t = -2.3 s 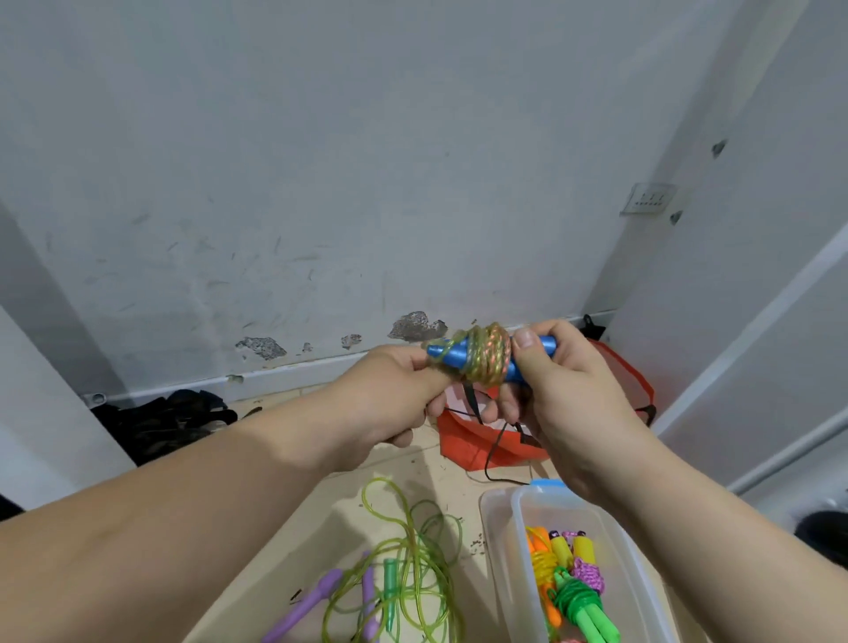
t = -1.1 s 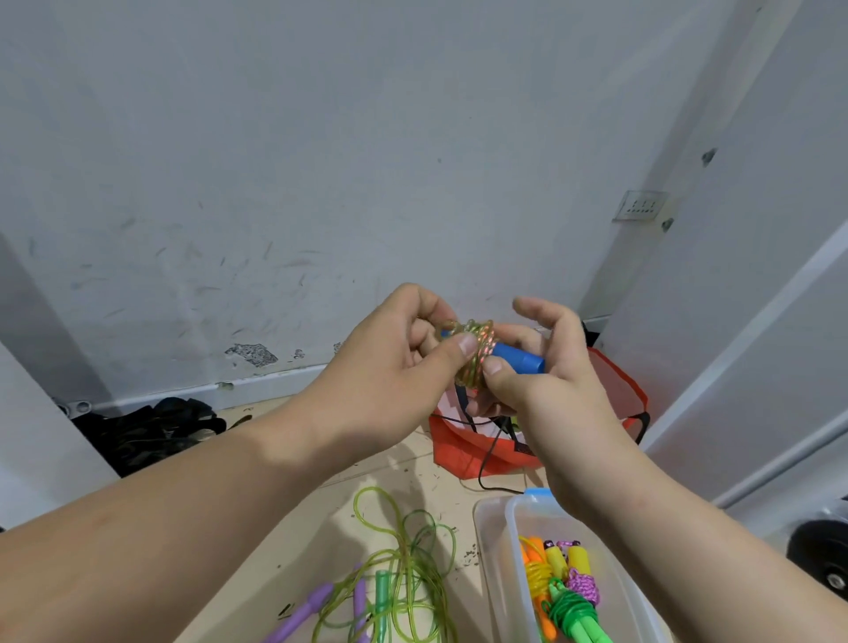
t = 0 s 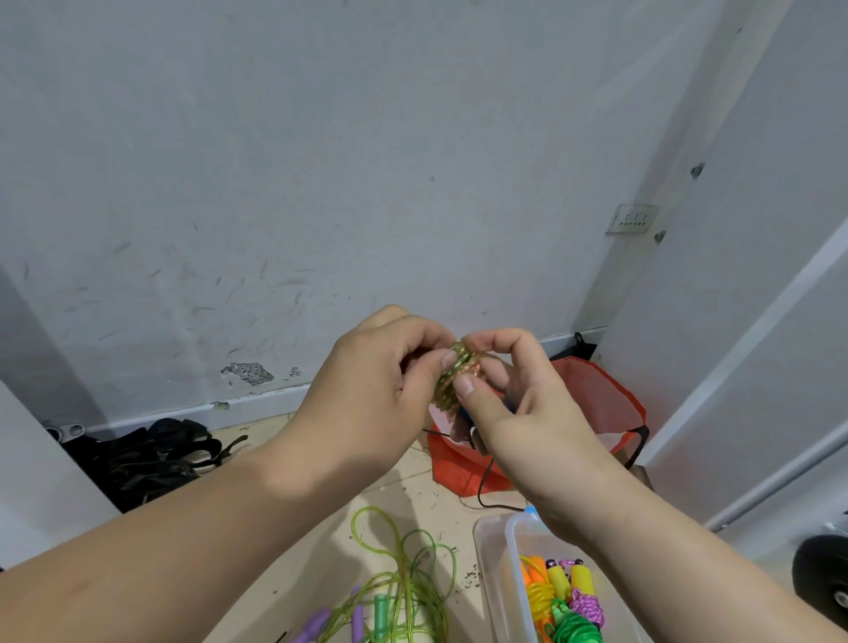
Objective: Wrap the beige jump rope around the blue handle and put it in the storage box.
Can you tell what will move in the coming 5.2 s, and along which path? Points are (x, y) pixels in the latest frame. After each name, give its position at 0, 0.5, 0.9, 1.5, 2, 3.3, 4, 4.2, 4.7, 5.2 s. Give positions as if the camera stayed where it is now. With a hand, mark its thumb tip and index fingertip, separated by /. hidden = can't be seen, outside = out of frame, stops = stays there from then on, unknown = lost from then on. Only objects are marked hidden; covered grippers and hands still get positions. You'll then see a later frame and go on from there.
beige jump rope with blue handles: (458, 374) (459, 370) (462, 369) (477, 366) (469, 389) (472, 374) (487, 372) (479, 389) (474, 387) (479, 410)
left hand: (441, 352)/(458, 356) (441, 347)/(453, 351) (442, 355)/(445, 353) (452, 368)/(462, 369) (436, 398)/(444, 400) (436, 370)/(453, 366) (451, 381)/(471, 370) (453, 393)/(456, 392) (451, 391)/(447, 392) (459, 386)/(458, 390)
right hand: (457, 377)/(460, 350) (451, 388)/(463, 360) (444, 389)/(460, 359) (456, 388)/(474, 357) (448, 412)/(457, 383) (454, 388)/(455, 359) (470, 399)/(468, 340) (464, 413)/(445, 373) (460, 412)/(447, 380) (455, 406)/(443, 386)

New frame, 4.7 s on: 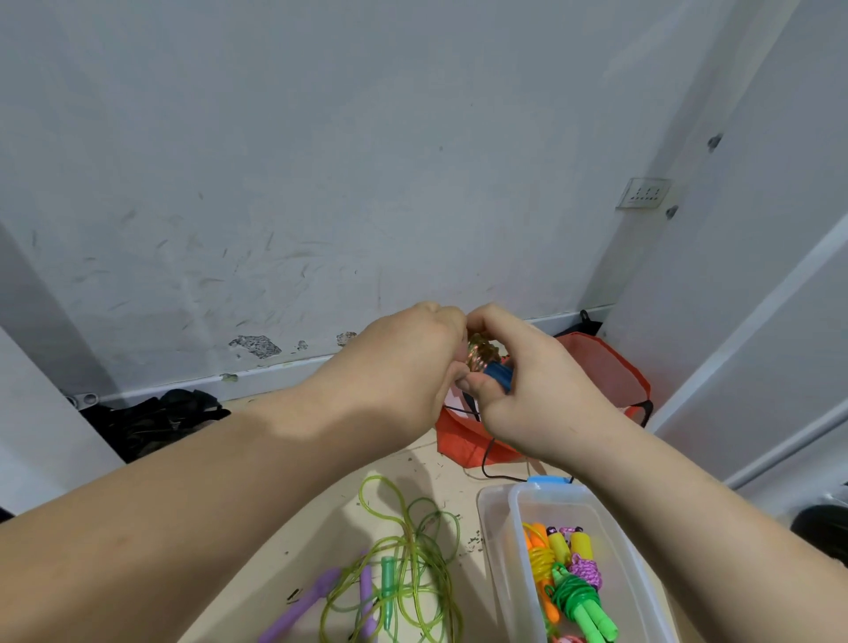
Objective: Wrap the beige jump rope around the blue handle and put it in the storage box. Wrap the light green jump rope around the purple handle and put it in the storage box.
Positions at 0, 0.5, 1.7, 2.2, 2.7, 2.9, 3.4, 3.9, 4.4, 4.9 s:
beige jump rope with blue handles: (484, 355) (488, 378) (583, 612) (556, 556) (566, 540) stops
light green jump rope with purple handles: (382, 571) (382, 571) (382, 571) (382, 571) (382, 571) (382, 571) (388, 586) (418, 597) (455, 564) (456, 476)
thin green jump rope with green handles: (391, 581) (391, 581) (391, 581) (391, 581) (391, 581) (391, 581) (391, 581) outside outside outside
left hand: (463, 357)/(459, 357) (470, 352)/(469, 356) (551, 591)/(563, 570) (510, 561)/(513, 534) (441, 604)/(440, 584) outside/(387, 634) (333, 611)/(334, 575) (410, 549)/(392, 549) (471, 452)/(476, 472) (510, 359)/(491, 332)
right hand: (470, 378)/(459, 346) (465, 373)/(454, 353) (562, 564)/(584, 584) (557, 530)/(562, 537) (465, 528)/(465, 540) (412, 585)/(412, 596) (372, 587)/(376, 599) (416, 544)/(411, 561) (457, 414)/(454, 417) (519, 327)/(515, 353)

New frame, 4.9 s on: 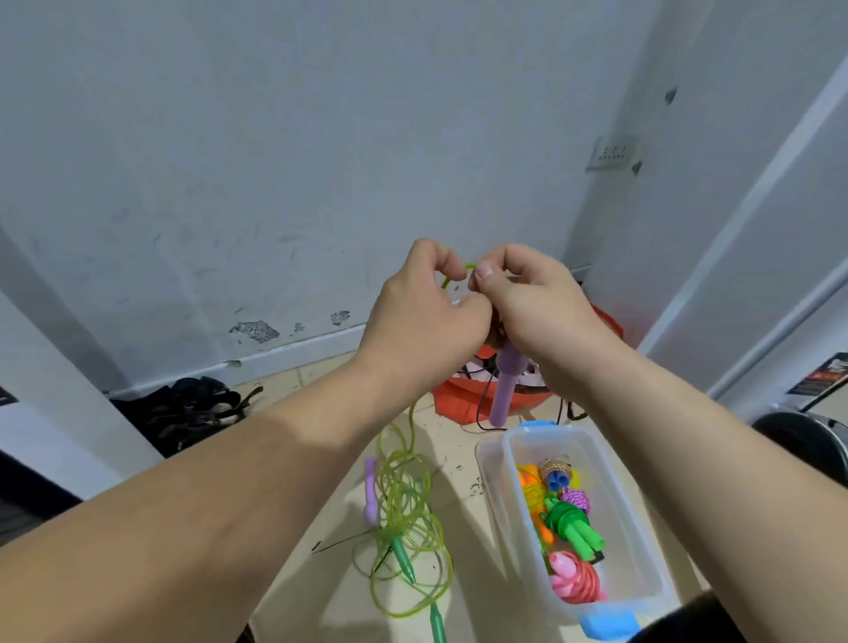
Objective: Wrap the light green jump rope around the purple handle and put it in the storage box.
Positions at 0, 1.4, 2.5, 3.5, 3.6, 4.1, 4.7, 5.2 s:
light green jump rope with purple handles: (444, 404) (464, 361) (460, 374) (449, 375) (444, 371) (453, 368) (436, 357) (434, 344)
thin green jump rope with green handles: (411, 563) (400, 516) (393, 470) (388, 464) (381, 462) (380, 464) (397, 468) (394, 468)
left hand: (477, 296)/(461, 276) (442, 347)/(430, 361) (457, 304)/(450, 302) (440, 257)/(418, 287) (416, 217)/(415, 261) (435, 302)/(423, 291) (404, 268)/(411, 277) (347, 227)/(360, 235)
right hand: (484, 271)/(482, 292) (472, 237)/(466, 244) (468, 282)/(470, 293) (445, 276)/(440, 294) (430, 304)/(426, 320) (445, 277)/(441, 285) (435, 304)/(449, 330) (442, 329)/(477, 339)

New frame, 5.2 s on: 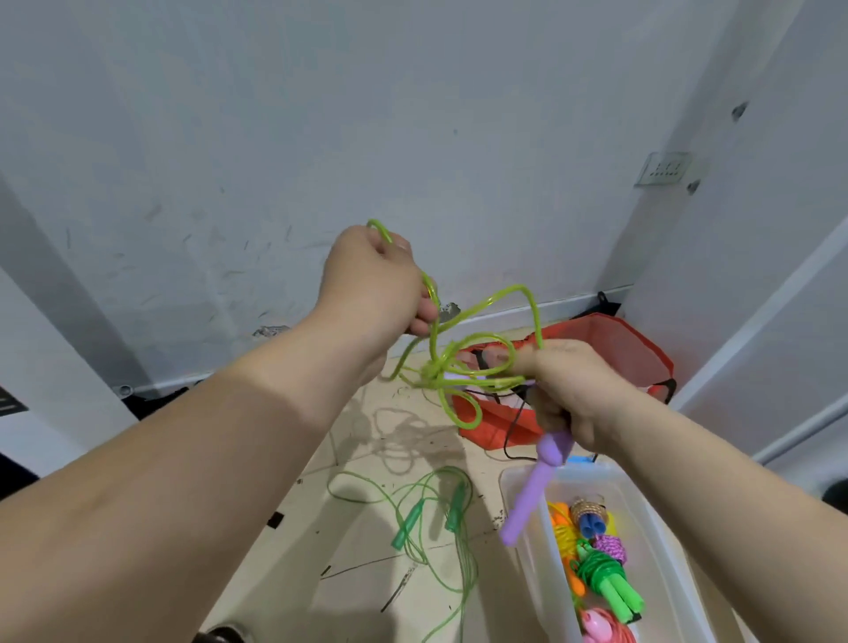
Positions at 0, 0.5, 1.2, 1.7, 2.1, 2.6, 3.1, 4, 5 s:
light green jump rope with purple handles: (470, 371) (429, 420) (498, 403) (504, 404) (475, 399) (478, 410) (459, 409) (501, 427) (494, 423)
left hand: (390, 242)/(404, 252) (435, 255)/(439, 272) (489, 360)/(498, 364) (496, 338)/(464, 349) (450, 277)/(464, 276) (456, 258)/(462, 267) (464, 255)/(471, 263) (508, 396)/(511, 401) (508, 407)/(505, 409)
right hand: (486, 360)/(527, 376) (481, 319)/(472, 339) (503, 292)/(499, 296) (497, 322)/(493, 333) (513, 356)/(515, 378) (483, 332)/(486, 295) (480, 332)/(461, 345) (517, 292)/(503, 294) (516, 275)/(505, 311)

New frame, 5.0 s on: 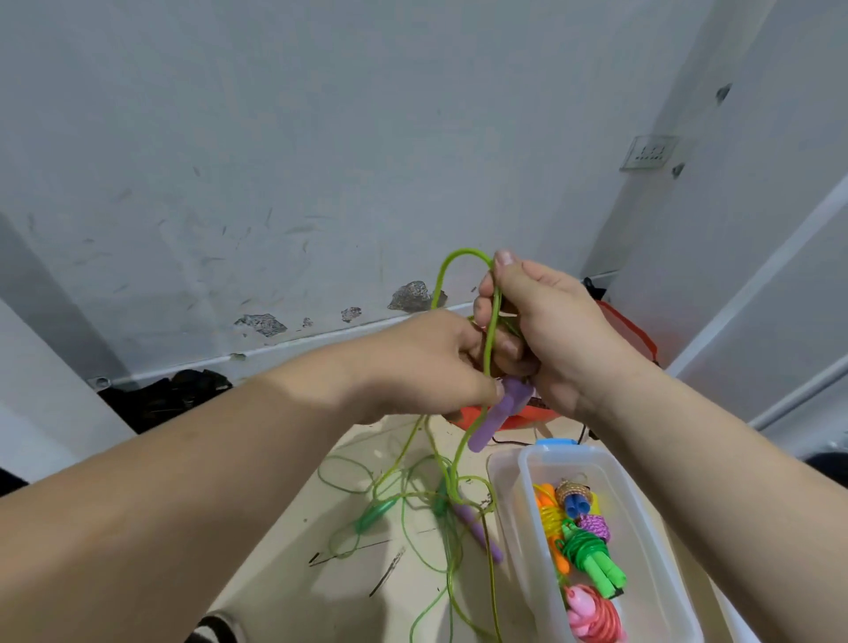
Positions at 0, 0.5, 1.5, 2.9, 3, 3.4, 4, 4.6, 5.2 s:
light green jump rope with purple handles: (477, 404) (472, 400) (475, 405) (472, 407) (475, 397) (468, 405) (491, 417) (484, 422) (480, 451)
left hand: (491, 388)/(488, 391) (401, 216)/(413, 240) (395, 220)/(405, 215) (475, 306)/(469, 335) (451, 243)/(466, 258) (464, 337)/(472, 349) (476, 350)/(480, 347) (527, 359)/(501, 400) (505, 407)/(494, 425)
right hand: (498, 254)/(487, 291) (495, 272)/(474, 355) (475, 309)/(469, 356) (520, 234)/(482, 277) (481, 268)/(459, 326) (500, 268)/(479, 312) (508, 292)/(480, 289) (494, 333)/(469, 294) (494, 310)/(511, 337)

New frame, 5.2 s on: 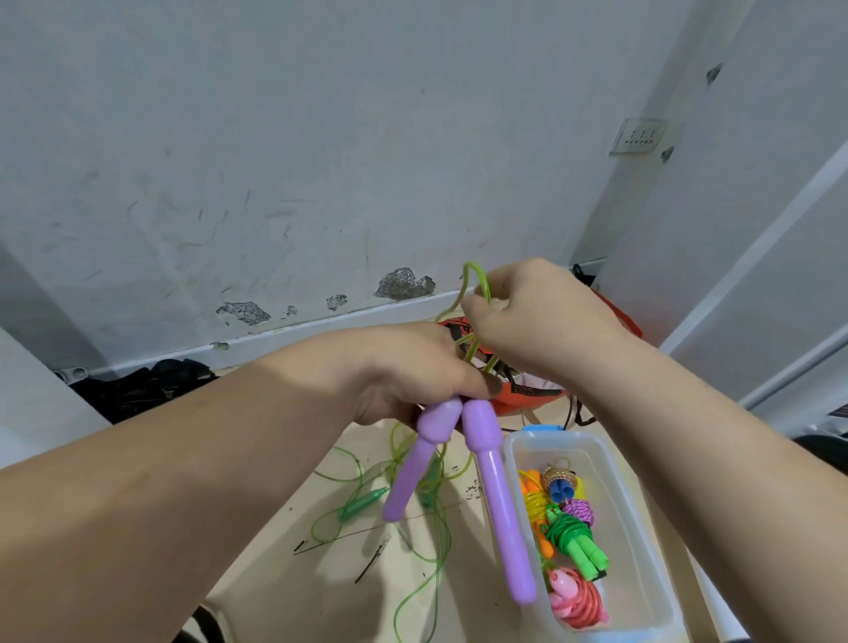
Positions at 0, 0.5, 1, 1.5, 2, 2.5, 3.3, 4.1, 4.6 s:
light green jump rope with purple handles: (457, 437) (437, 367) (413, 367) (442, 367) (470, 343) (469, 346) (423, 401) (483, 293) (451, 370)
left hand: (483, 392)/(471, 411) (418, 275)/(426, 291) (381, 264)/(407, 302) (433, 270)/(444, 322) (426, 321)/(418, 346) (470, 358)/(452, 384) (452, 378)/(430, 345) (473, 311)/(474, 362) (466, 337)/(451, 324)
right hand: (472, 293)/(490, 321) (433, 294)/(401, 355) (386, 362)/(396, 373) (426, 366)/(441, 385) (477, 336)/(459, 323) (483, 361)/(489, 342) (455, 401)/(448, 401) (497, 296)/(515, 272) (472, 361)/(468, 350)

